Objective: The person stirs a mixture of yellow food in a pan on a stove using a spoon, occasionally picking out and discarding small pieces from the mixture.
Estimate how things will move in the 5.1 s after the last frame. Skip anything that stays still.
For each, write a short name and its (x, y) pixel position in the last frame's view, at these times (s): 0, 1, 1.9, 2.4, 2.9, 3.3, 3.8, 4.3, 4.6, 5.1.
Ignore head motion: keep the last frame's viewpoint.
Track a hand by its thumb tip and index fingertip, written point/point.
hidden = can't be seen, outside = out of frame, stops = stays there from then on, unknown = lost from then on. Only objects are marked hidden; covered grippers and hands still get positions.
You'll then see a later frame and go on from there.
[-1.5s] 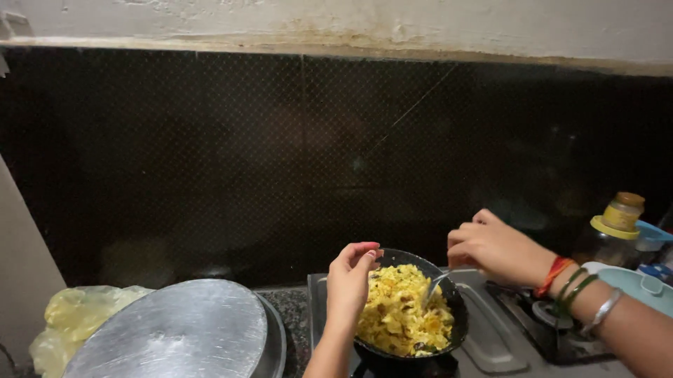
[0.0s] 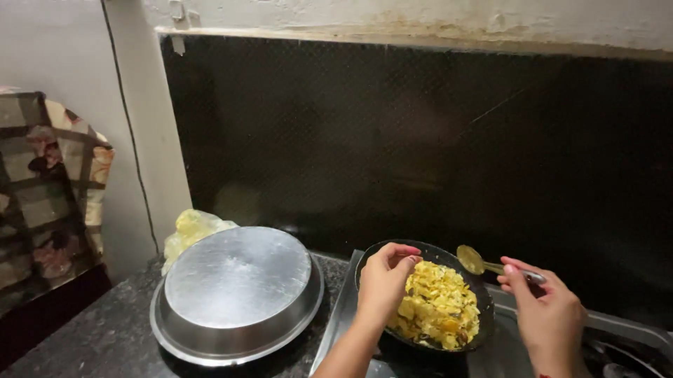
metal spoon: (498, 269) (491, 293) (427, 289) (464, 277) (436, 275) (465, 301) (446, 269) (450, 276) (442, 249) (433, 259)
black pan of yellow food: (426, 296) (414, 304) (396, 299) (399, 298) (400, 300) (400, 300) (404, 298) (406, 300) stops
left hand: (411, 259)/(416, 254) (399, 259)/(404, 255) (386, 256)/(392, 252) (384, 255)/(390, 251) (384, 256)/(390, 254) (386, 259)/(393, 256) (379, 256)/(386, 253) (376, 255)/(383, 251) (370, 248)/(379, 247) (364, 242)/(376, 245)
right hand: (510, 266)/(506, 263) (499, 282)/(501, 285) (435, 281)/(438, 281) (469, 270)/(472, 270) (447, 269)/(448, 271) (467, 288)/(470, 294) (455, 255)/(453, 260) (456, 269)/(456, 271) (449, 241)/(450, 239) (448, 247)/(440, 250)

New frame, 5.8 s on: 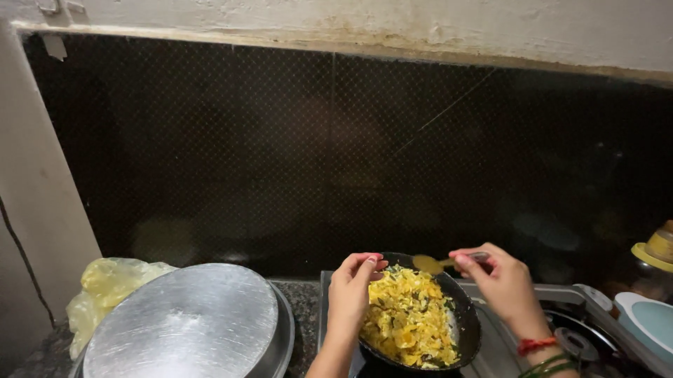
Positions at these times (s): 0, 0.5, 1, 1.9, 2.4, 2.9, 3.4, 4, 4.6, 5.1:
metal spoon: (450, 261) (437, 282) (481, 278) (478, 308) (453, 273) (468, 284) (422, 257) (444, 279) (448, 259) (432, 268)
left hand: (370, 256)/(379, 257) (371, 256)/(380, 258) (371, 256)/(380, 257) (371, 258)/(379, 260) (373, 260)/(384, 262) (377, 257)/(388, 258) (357, 250)/(373, 252) (361, 251)/(373, 252) (366, 252)/(378, 254) (368, 252)/(379, 254)
right hand: (459, 256)/(454, 256) (454, 273)/(444, 273) (488, 270)/(486, 269) (483, 289)/(483, 299) (465, 257)/(460, 267) (473, 274)/(470, 280) (436, 244)/(427, 247) (450, 267)/(443, 274) (457, 252)/(449, 253) (448, 256)/(440, 258)

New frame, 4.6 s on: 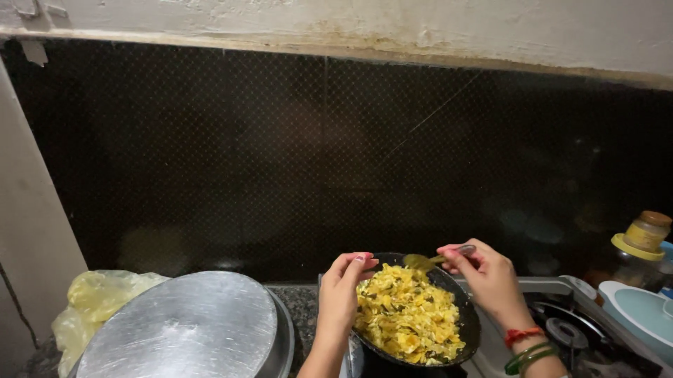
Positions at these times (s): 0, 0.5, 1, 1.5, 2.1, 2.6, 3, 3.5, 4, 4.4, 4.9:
metal spoon: (439, 258) (423, 268) (467, 276) (447, 279) (469, 305) (454, 272) (425, 278) (421, 290) (403, 257) (377, 262) (431, 272)
black pan of yellow food: (412, 312) (412, 312) (413, 310) (412, 311) (415, 310) (415, 311) (414, 311) (413, 311) (408, 314) (400, 313) (396, 309)
left hand: (358, 256)/(370, 257) (360, 256)/(371, 257) (358, 258)/(371, 258) (358, 258)/(369, 259) (361, 258)/(373, 259) (361, 256)/(372, 257) (358, 256)/(370, 257) (357, 257)/(369, 258) (343, 256)/(357, 256) stops
right hand: (448, 252)/(440, 252) (438, 255)/(431, 258) (470, 264)/(466, 271) (452, 265)/(445, 272) (474, 282)/(470, 294) (460, 252)/(456, 261) (441, 263)/(431, 269) (432, 275)/(424, 281) (413, 247)/(408, 247) (373, 253)/(373, 261) (440, 250)/(438, 265)

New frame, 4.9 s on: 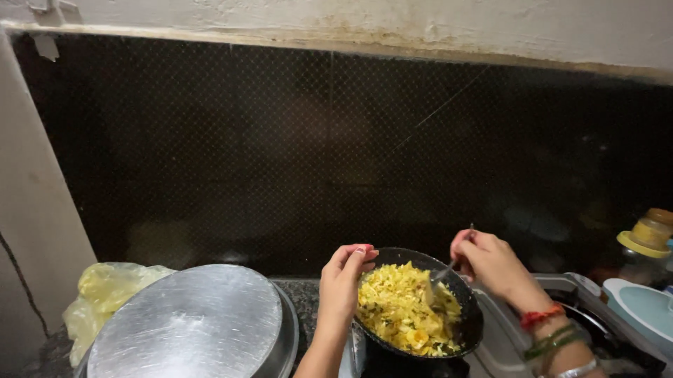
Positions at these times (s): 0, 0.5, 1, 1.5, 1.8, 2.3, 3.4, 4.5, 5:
metal spoon: (449, 267) (437, 270) (433, 275) (443, 282) (440, 284) (445, 322) (469, 261) (456, 293) (458, 258)
black pan of yellow food: (415, 303) (412, 308) (424, 307) (446, 310) (453, 312) (460, 310) (454, 307) (453, 300) (455, 300)
left hand: (358, 248)/(370, 248) (365, 255)/(375, 256) (387, 255)/(394, 255) (416, 263)/(417, 259) (416, 263)/(416, 257) (409, 262)/(408, 258) (406, 261)/(406, 256) (417, 246)/(418, 242) (418, 247)/(419, 244)
right hand: (458, 244)/(456, 260) (456, 258)/(446, 268) (490, 280)/(470, 274) (475, 295)/(455, 287) (461, 287)/(454, 290) (463, 312)/(467, 320) (486, 268)/(479, 259) (463, 291)/(463, 291) (470, 259)/(471, 271)

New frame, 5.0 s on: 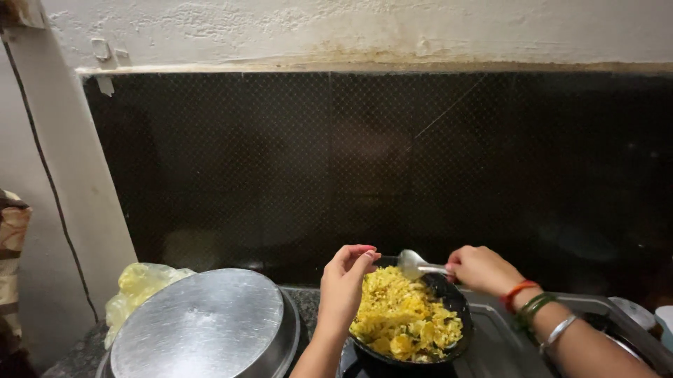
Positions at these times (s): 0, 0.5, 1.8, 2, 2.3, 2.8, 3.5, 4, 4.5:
metal spoon: (433, 269) (461, 282) (414, 326) (428, 309) (421, 295) (421, 255) (380, 276) (422, 286) (411, 247)
left hand: (368, 251)/(374, 249) (371, 251)/(376, 248) (358, 253)/(362, 250) (359, 253)/(363, 252) (361, 253)/(365, 251) (358, 252)/(363, 249) (341, 246)/(349, 245) (346, 248)/(356, 248) (348, 250)/(357, 249)
right hand: (445, 271)/(448, 285) (478, 280)/(470, 280) (438, 322)/(432, 324) (434, 311)/(443, 314) (430, 295)/(430, 293) (446, 259)/(428, 251) (405, 260)/(386, 273) (451, 265)/(428, 274) (440, 242)/(418, 239)

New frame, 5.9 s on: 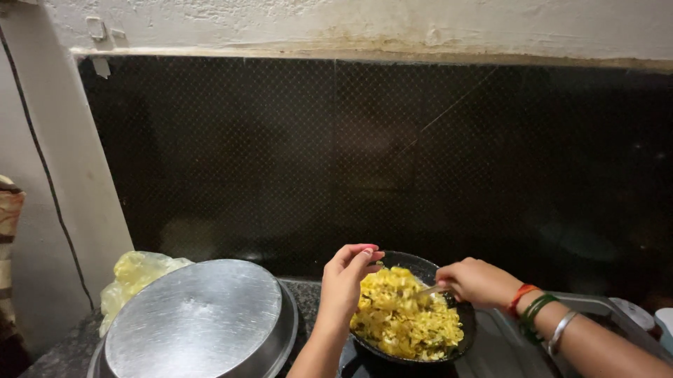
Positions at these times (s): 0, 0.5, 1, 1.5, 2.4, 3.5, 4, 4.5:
metal spoon: (431, 290) (459, 263) (438, 305) (417, 288) (425, 332) (438, 252) (398, 271) (441, 284)
left hand: (366, 247)/(375, 248) (368, 248)/(376, 247) (367, 249)/(376, 250) (366, 249)/(376, 247) (368, 249)/(377, 249) (365, 249)/(373, 247) (347, 252)/(356, 251) (352, 256)/(361, 253)
right hand: (442, 281)/(445, 291) (479, 266)/(468, 255) (446, 310)/(442, 308) (448, 284)/(429, 284) (468, 327)/(429, 324) (465, 252)/(446, 247) (415, 258)/(398, 269) (480, 262)/(449, 273)

